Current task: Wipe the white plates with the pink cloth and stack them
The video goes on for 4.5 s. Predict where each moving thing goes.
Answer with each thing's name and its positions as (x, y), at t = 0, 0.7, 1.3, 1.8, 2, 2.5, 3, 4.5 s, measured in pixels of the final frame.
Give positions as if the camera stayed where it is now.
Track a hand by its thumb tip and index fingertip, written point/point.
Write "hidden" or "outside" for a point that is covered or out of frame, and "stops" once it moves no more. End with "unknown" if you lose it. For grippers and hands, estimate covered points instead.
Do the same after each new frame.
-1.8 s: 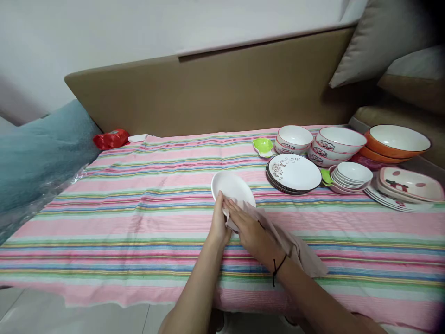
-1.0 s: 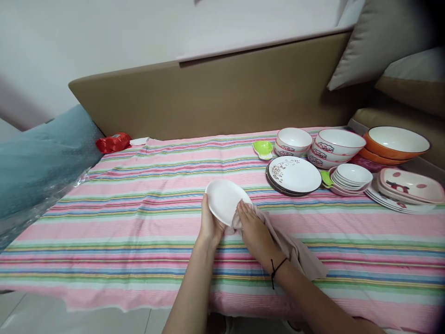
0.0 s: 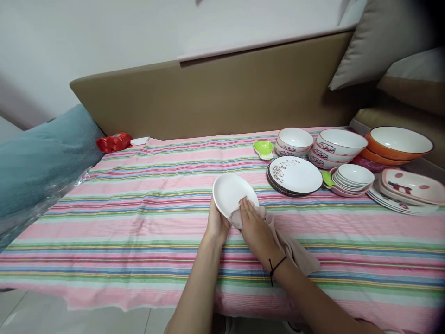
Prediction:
left hand: (221, 193)/(233, 189) (225, 197)/(236, 193) (219, 193)/(230, 191) (219, 194)/(230, 191) (217, 195)/(227, 194) (222, 195)/(233, 198) (221, 199)/(222, 205) (219, 197)/(224, 193)
right hand: (245, 220)/(238, 200) (247, 229)/(226, 205) (234, 220)/(234, 201) (241, 224)/(225, 205) (246, 219)/(239, 200) (246, 223)/(238, 206) (245, 225)/(234, 216) (244, 219)/(230, 207)

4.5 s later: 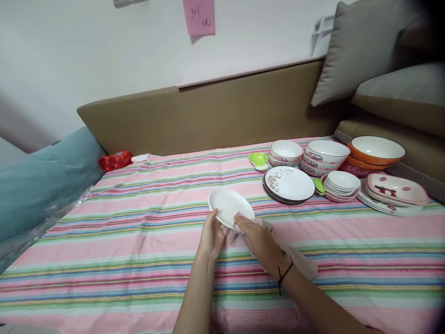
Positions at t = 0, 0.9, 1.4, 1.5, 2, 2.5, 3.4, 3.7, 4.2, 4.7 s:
white plate: (232, 208) (235, 222) (232, 223) (232, 219) (234, 220) (234, 220) (234, 220) (230, 219) (231, 214) (230, 218)
pink cloth: (275, 246) (277, 249) (276, 252) (275, 251) (271, 248) (267, 244) (271, 246) (273, 253) (266, 250) (274, 252)
right hand: (245, 230)/(231, 219) (232, 228)/(236, 209) (239, 227)/(226, 214) (240, 228)/(231, 216) (236, 252)/(233, 236) (225, 225)/(222, 205) (237, 219)/(246, 202) (231, 239)/(239, 221) (222, 266)/(216, 226) (228, 260)/(242, 219)

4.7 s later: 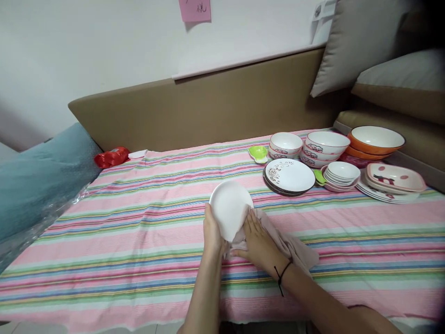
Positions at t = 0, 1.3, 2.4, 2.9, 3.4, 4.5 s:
white plate: (232, 211) hidden (241, 216) (240, 214) (234, 210) (230, 208)
pink cloth: (275, 242) (271, 231) (268, 243) (270, 241) (273, 248) (269, 246)
right hand: (231, 252)/(243, 212) (239, 208)/(243, 187) (229, 223)/(228, 204) (240, 216)/(241, 197) (242, 240)/(238, 219) (234, 237)/(223, 212)

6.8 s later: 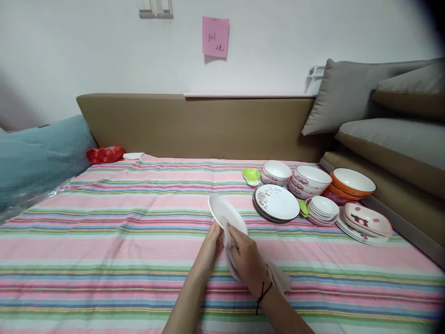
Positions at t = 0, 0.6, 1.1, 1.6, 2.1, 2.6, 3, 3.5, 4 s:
white plate: (228, 217) (230, 218) (226, 220) (229, 220) (223, 219) (220, 219) (223, 222) (236, 235) (228, 230)
pink cloth: (258, 265) (256, 263) (257, 269) (261, 270) (261, 269) (259, 268) (260, 271) (252, 270) (243, 262)
left hand: (219, 220)/(224, 214) (219, 218)/(230, 216) (215, 218)/(226, 216) (216, 217)/(230, 218) (210, 216)/(225, 215) (207, 218)/(221, 215) (209, 215)/(221, 210) (217, 216)/(229, 215) (208, 215)/(220, 213)
right hand: (234, 242)/(222, 225) (235, 243)/(226, 221) (239, 246)/(230, 226) (229, 247)/(223, 221) (223, 242)/(221, 227) (231, 248)/(216, 228) (230, 247)/(228, 224) (232, 235)/(234, 218) (240, 243)/(231, 233)

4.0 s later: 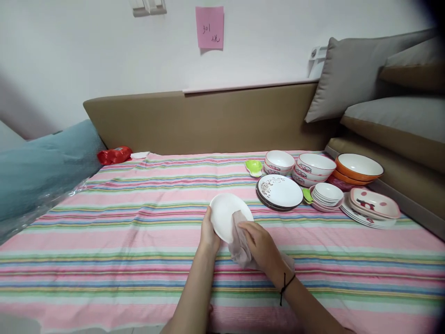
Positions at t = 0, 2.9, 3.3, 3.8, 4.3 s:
white plate: (232, 219) hidden (248, 244) stops
pink cloth: (247, 247) (257, 260) (283, 272) (262, 272) (274, 266)
right hand: (243, 230)/(234, 222) (231, 252)/(225, 233) (267, 263)/(261, 238) (240, 266)/(228, 248) (258, 250)/(256, 230)

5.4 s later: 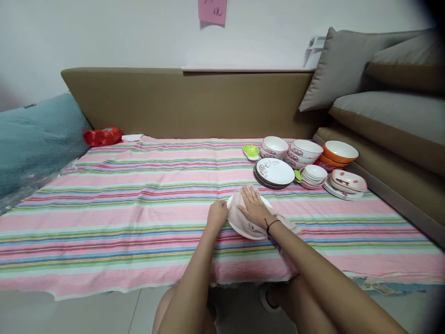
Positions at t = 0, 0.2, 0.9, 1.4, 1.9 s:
white plate: (250, 215) (251, 213) (251, 211) (240, 198) (243, 197)
pink cloth: (257, 214) (249, 230) (256, 236) (266, 219) (264, 215)
left hand: (225, 207)/(232, 210) (222, 202)/(228, 207) (230, 200)/(233, 200) (224, 188)/(227, 187) (233, 191)/(236, 187)
right hand: (238, 207)/(241, 190) (229, 224)/(224, 204) (248, 233)/(243, 212) (265, 188)/(260, 189) (260, 190)/(256, 173)

